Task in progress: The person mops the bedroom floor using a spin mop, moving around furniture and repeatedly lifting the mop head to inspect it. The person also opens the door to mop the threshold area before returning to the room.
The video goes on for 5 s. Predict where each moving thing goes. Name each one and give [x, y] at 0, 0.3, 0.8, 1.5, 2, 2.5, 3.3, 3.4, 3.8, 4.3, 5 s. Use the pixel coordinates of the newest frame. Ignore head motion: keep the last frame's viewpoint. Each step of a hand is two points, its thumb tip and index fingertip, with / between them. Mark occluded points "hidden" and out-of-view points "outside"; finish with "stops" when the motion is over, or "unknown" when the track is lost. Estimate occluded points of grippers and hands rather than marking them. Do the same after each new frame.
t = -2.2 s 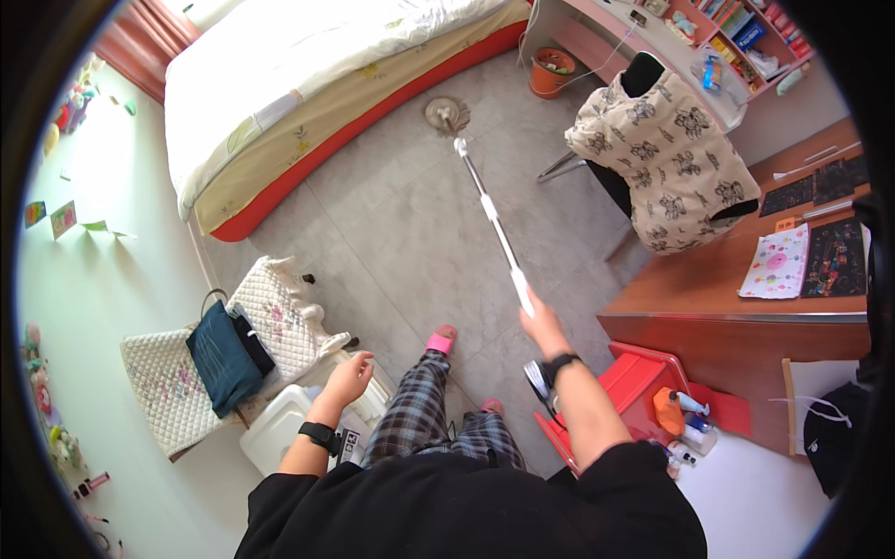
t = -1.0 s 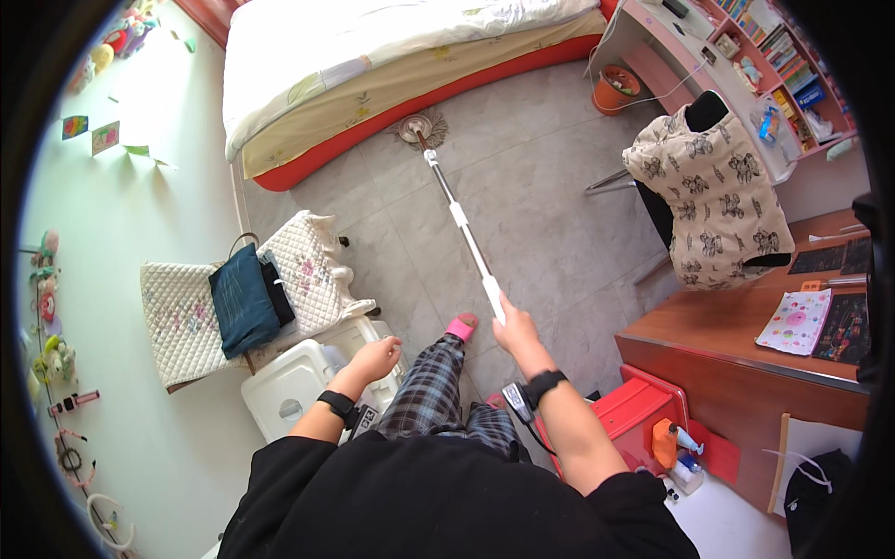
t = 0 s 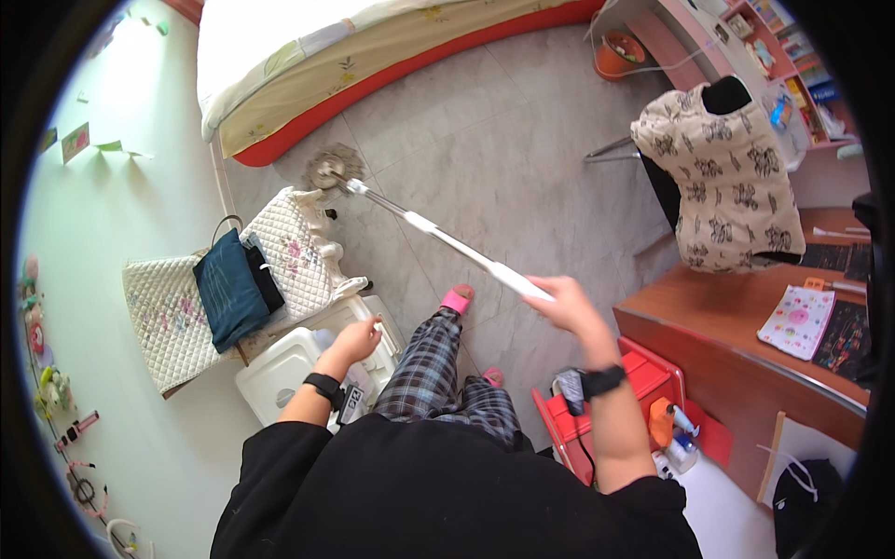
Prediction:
spin mop with white and steel handle: [387, 204] [381, 237] [503, 432] [477, 300] [384, 220] [429, 153] [453, 265] [447, 231] [421, 216] [457, 379] [308, 165]
left hand: [379, 332]/[379, 321] [388, 292]/[373, 272] [524, 437]/[498, 415] [531, 305]/[536, 300] [430, 222]/[430, 224] [510, 111]/[511, 119] [477, 172]/[480, 184] [476, 127]/[479, 138] [435, 96]/[450, 105] [437, 299]/[438, 315] [298, 90]/[304, 112]
right hand: [529, 302]/[526, 284] [479, 342]/[480, 322] outside/[603, 557] [696, 406]/[695, 382] [568, 178]/[559, 170] [595, 46]/[580, 44] [528, 51]/[506, 55] [540, 9]/[514, 11] outside [450, 195]/[428, 209] outside

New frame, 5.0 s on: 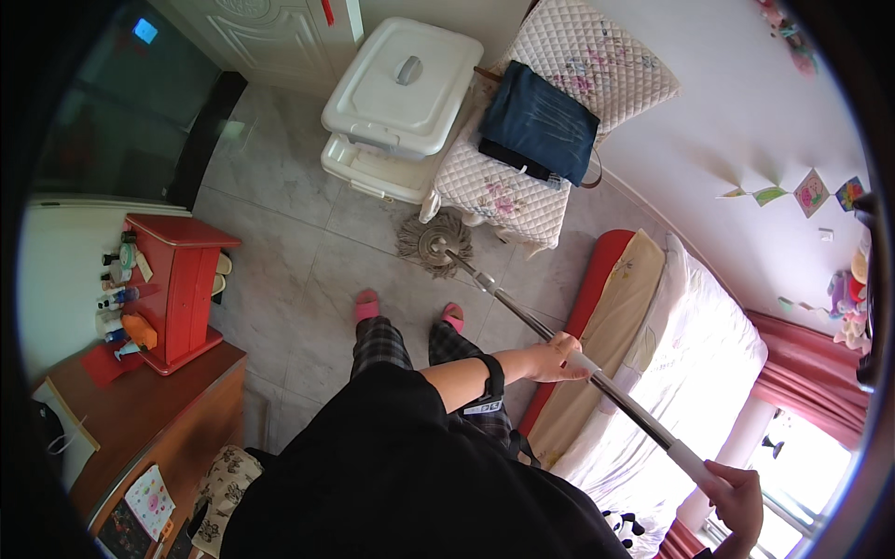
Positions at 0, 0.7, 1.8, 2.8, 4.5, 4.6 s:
spin mop with white and steel handle: [527, 319] [374, 233] [486, 268] [286, 219] [259, 330] [263, 337]
white panelled door: [280, 31] [280, 31] [280, 31] [280, 31] outside hidden
left hand: [583, 375]/[573, 346] [429, 272]/[425, 256] [536, 301]/[534, 284] [367, 231]/[349, 225] outside [245, 16]/outside
right hand: [705, 481]/[706, 465] [573, 363]/[570, 341] [689, 374]/[685, 357] [485, 258]/[460, 228] [258, 551]/[279, 548] [256, 546]/[273, 539]

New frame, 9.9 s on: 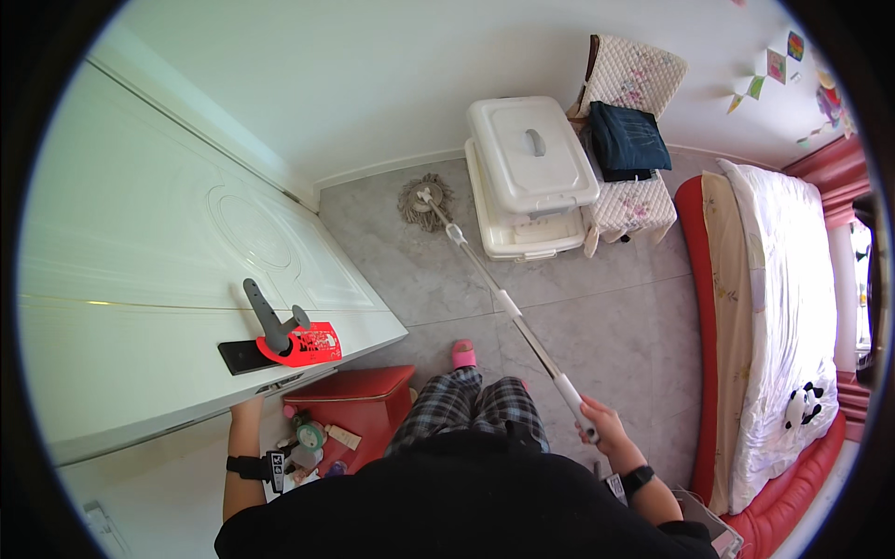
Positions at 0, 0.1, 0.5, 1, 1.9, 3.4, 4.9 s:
spin mop with white and steel handle: [481, 270] [470, 244] [496, 315] [470, 285] [533, 374] [396, 235] [356, 177]
white panelled door: hidden hidden [169, 254] [178, 262] [167, 258] [208, 315] [208, 315]
right hand: [581, 406]/[577, 397] [565, 370]/[561, 362] [595, 453]/[591, 441] [589, 408]/[580, 404] [683, 472]/[679, 470] [585, 339]/[592, 335] [462, 170]/[459, 162]

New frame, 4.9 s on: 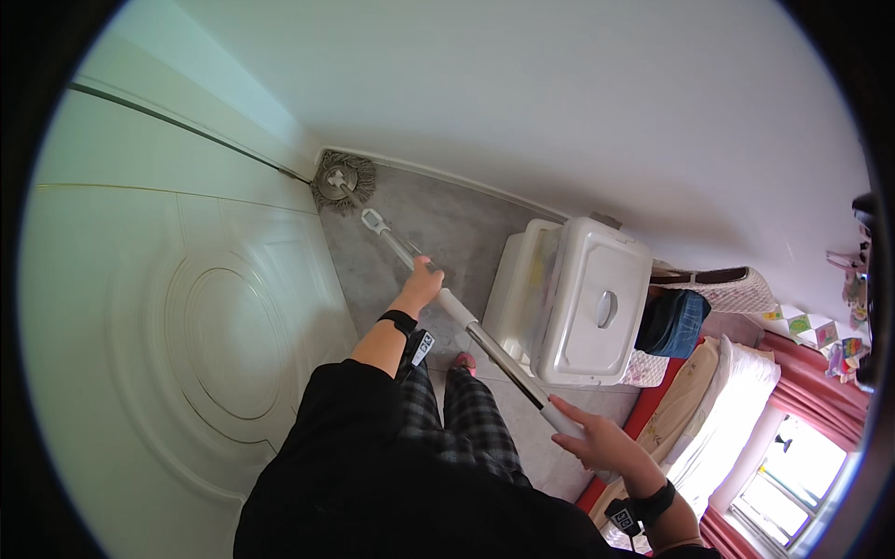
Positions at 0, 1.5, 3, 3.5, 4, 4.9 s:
spin mop with white and steel handle: [401, 253] [474, 373] [452, 418] [382, 323] [477, 432] [502, 458]
left hand: [439, 273]/[425, 260] [487, 376]/[475, 356] [468, 416]/[467, 422] [399, 316]/[372, 295] [500, 422]/[473, 401] [514, 467]/[500, 459]
right hand: [557, 444]/[555, 400] [562, 530]/[566, 507] outside/[540, 552] [467, 485]/[466, 452] [576, 552]/[575, 527] outside/[552, 550]

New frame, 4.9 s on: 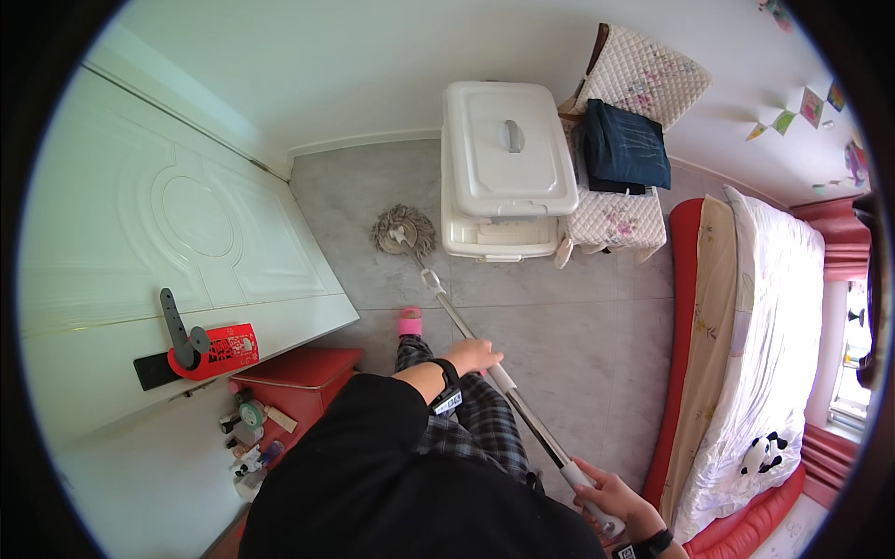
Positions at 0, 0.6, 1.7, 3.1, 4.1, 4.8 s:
spin mop with white and steel handle: [461, 324] [318, 200] [609, 425] [544, 448] [517, 426] [421, 352]
white panelled door: [161, 252] [161, 252] [161, 252] [162, 198] [324, 77] [389, 79]
left hand: [500, 355]/[485, 355] [344, 225]/[339, 229] [622, 460]/[614, 445] [292, 283]/[284, 273] [395, 122]/[370, 135] [372, 331]/[365, 312]
right hand: [577, 490]/[575, 461] [376, 304]/[381, 287] outside outside [405, 525]/[407, 533] [250, 359]/[279, 382]

